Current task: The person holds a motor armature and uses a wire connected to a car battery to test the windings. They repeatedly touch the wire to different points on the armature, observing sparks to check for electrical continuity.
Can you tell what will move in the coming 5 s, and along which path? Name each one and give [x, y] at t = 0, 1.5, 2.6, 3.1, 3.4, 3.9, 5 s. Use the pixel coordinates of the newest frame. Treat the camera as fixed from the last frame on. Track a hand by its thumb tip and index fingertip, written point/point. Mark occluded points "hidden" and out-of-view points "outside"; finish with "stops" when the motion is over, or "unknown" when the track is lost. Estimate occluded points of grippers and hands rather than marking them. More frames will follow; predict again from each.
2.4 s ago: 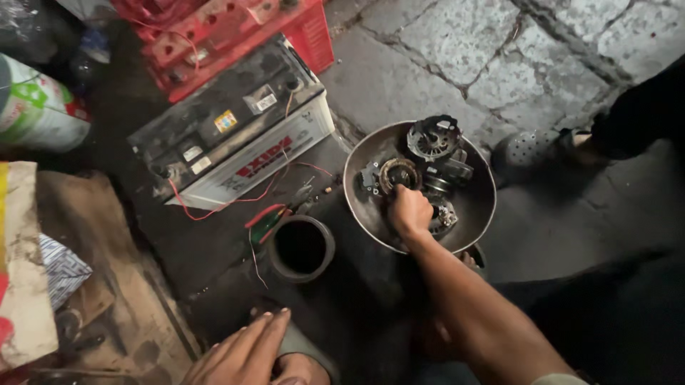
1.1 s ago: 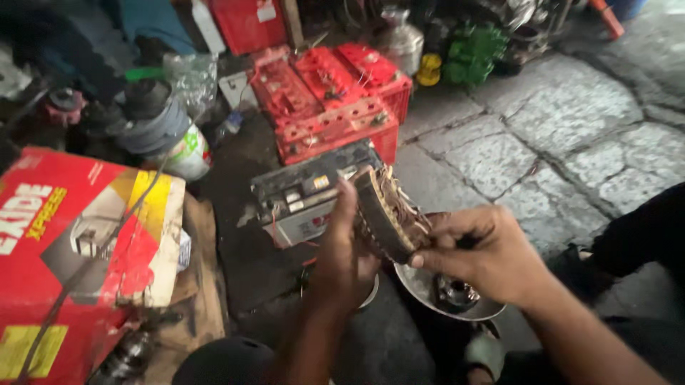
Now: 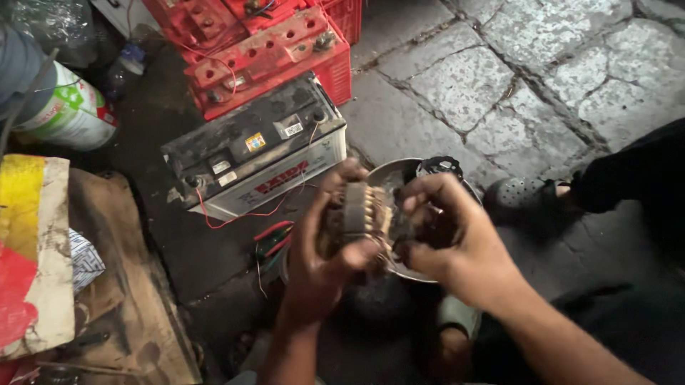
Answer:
copper-wound stator ring: [362, 221] [347, 247] [353, 246] [348, 254] [347, 252] [353, 261] [352, 269]
left hand: [371, 245]/[355, 171] [356, 243]/[334, 196] [379, 261]/[322, 193] [340, 237]/[328, 211] [352, 234]/[325, 209] [357, 243]/[342, 219] [353, 250]/[346, 226]
right hand: [403, 251]/[404, 199] [397, 257]/[386, 256] [398, 264]/[387, 268] [382, 278]/[367, 243] [387, 253]/[377, 234] [394, 263]/[384, 245] [392, 269]/[379, 257]

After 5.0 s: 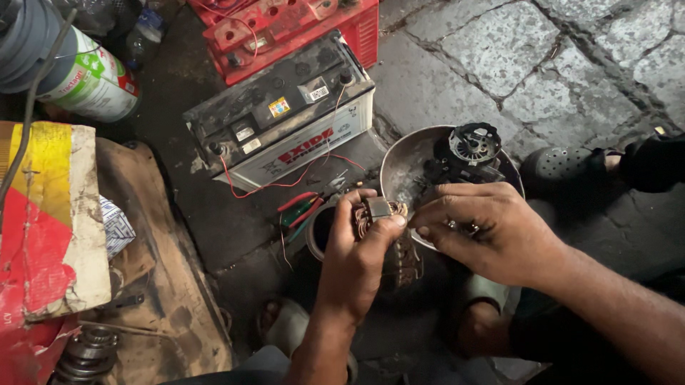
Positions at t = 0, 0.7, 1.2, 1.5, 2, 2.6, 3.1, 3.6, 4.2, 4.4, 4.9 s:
copper-wound stator ring: [389, 237] [380, 222] [393, 227] [397, 227] [396, 226] [396, 225] [390, 223] [391, 221] [396, 213] [400, 215] [389, 212]
left hand: [390, 217]/[381, 193] [345, 192]/[372, 189] [368, 191]/[403, 188] [371, 192]/[399, 194] [367, 193]/[391, 192] [363, 188]/[393, 197] [354, 190]/[384, 199] [357, 188]/[384, 188] [392, 193]/[378, 170] [394, 196]/[380, 171] [383, 199]/[369, 168]
right hand: [432, 237]/[419, 225] [433, 245]/[412, 216] [430, 252]/[411, 212] [429, 255]/[433, 222] [427, 252]/[449, 236] [438, 238]/[433, 230] [440, 230]/[427, 225] [439, 231]/[425, 213] [439, 228]/[424, 215] [441, 223]/[424, 206] [434, 231]/[423, 208]

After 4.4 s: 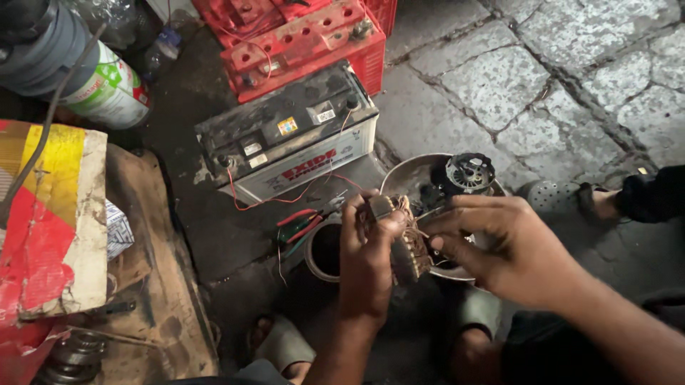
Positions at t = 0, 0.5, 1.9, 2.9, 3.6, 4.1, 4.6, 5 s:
copper-wound stator ring: [398, 237] [388, 233] [387, 252] [388, 242] [371, 230] [385, 244] [394, 248] [399, 249]
left hand: [393, 218]/[381, 194] [383, 221]/[371, 191] [386, 230]/[376, 210] [370, 220]/[368, 194] [393, 250]/[344, 192] [425, 273]/[353, 207] [439, 277]/[366, 216] [442, 276]/[375, 218]
right hand: [438, 247]/[422, 230] [431, 255]/[421, 232] [448, 264]/[422, 256] [435, 243]/[419, 225] [437, 255]/[446, 216] [452, 260]/[445, 242] [445, 258]/[440, 250] [446, 266]/[445, 258]

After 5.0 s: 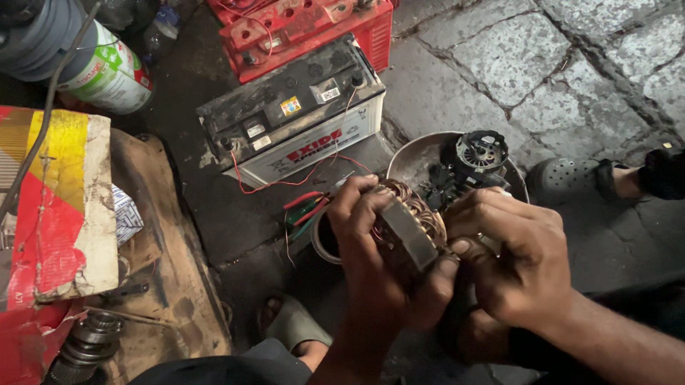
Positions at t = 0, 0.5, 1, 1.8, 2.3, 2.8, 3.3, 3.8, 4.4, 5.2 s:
copper-wound stator ring: [407, 229] [428, 234] [442, 241] [414, 208] [392, 207] [411, 224] [459, 269] [467, 288] [474, 290] [477, 288]
left hand: [451, 257]/[381, 198] [374, 199]/[419, 178] [377, 206]/[450, 190] [346, 199]/[406, 171] [334, 198]/[407, 172] [341, 199]/[432, 186] [400, 208]/[462, 219] [419, 215]/[450, 225] [421, 216]/[466, 224] [453, 236]/[474, 220]
right hand: [456, 246]/[455, 238] [589, 115]/[490, 146] [512, 148]/[456, 179] [495, 175]/[445, 158] [493, 166]/[443, 161] [499, 174]/[451, 160] [467, 235]/[465, 198] [469, 249]/[470, 230] [466, 250]/[460, 241] [457, 241]/[453, 231]

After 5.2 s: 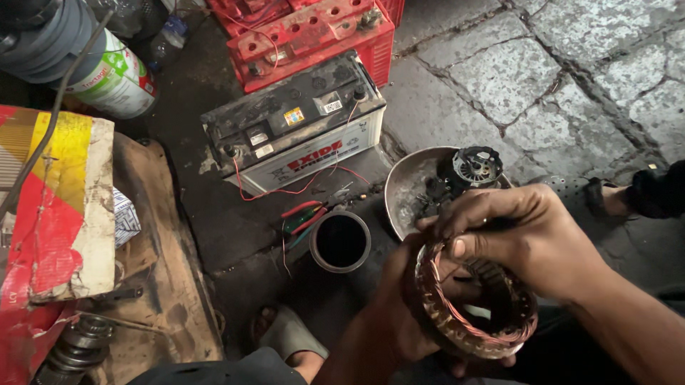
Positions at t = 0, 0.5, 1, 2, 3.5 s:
copper-wound stator ring: [474, 296] [451, 263] [404, 227] [395, 224] [380, 223]
left hand: [451, 246]/[471, 231] [432, 233]/[452, 224] [379, 205]/[372, 179] [399, 224]/[373, 179] [343, 208]/[348, 184]
right hand: [455, 251]/[451, 241] [461, 228]/[437, 192] [468, 232]/[450, 219] [449, 242]/[447, 243] [440, 234]/[428, 237]

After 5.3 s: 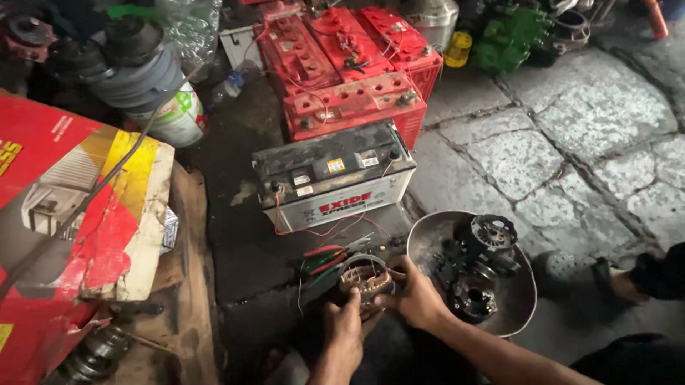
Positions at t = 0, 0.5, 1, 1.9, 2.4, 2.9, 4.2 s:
thin loose test wire: [300, 294] [300, 294] [300, 294] [300, 294] [300, 294] [300, 294] [403, 222]
right hand: [376, 302]/[387, 268] [530, 282]/[553, 252] [389, 292]/[384, 279] [380, 289]/[383, 274] [411, 272]/[422, 254] [404, 276]/[419, 261] [420, 200]/[408, 179]

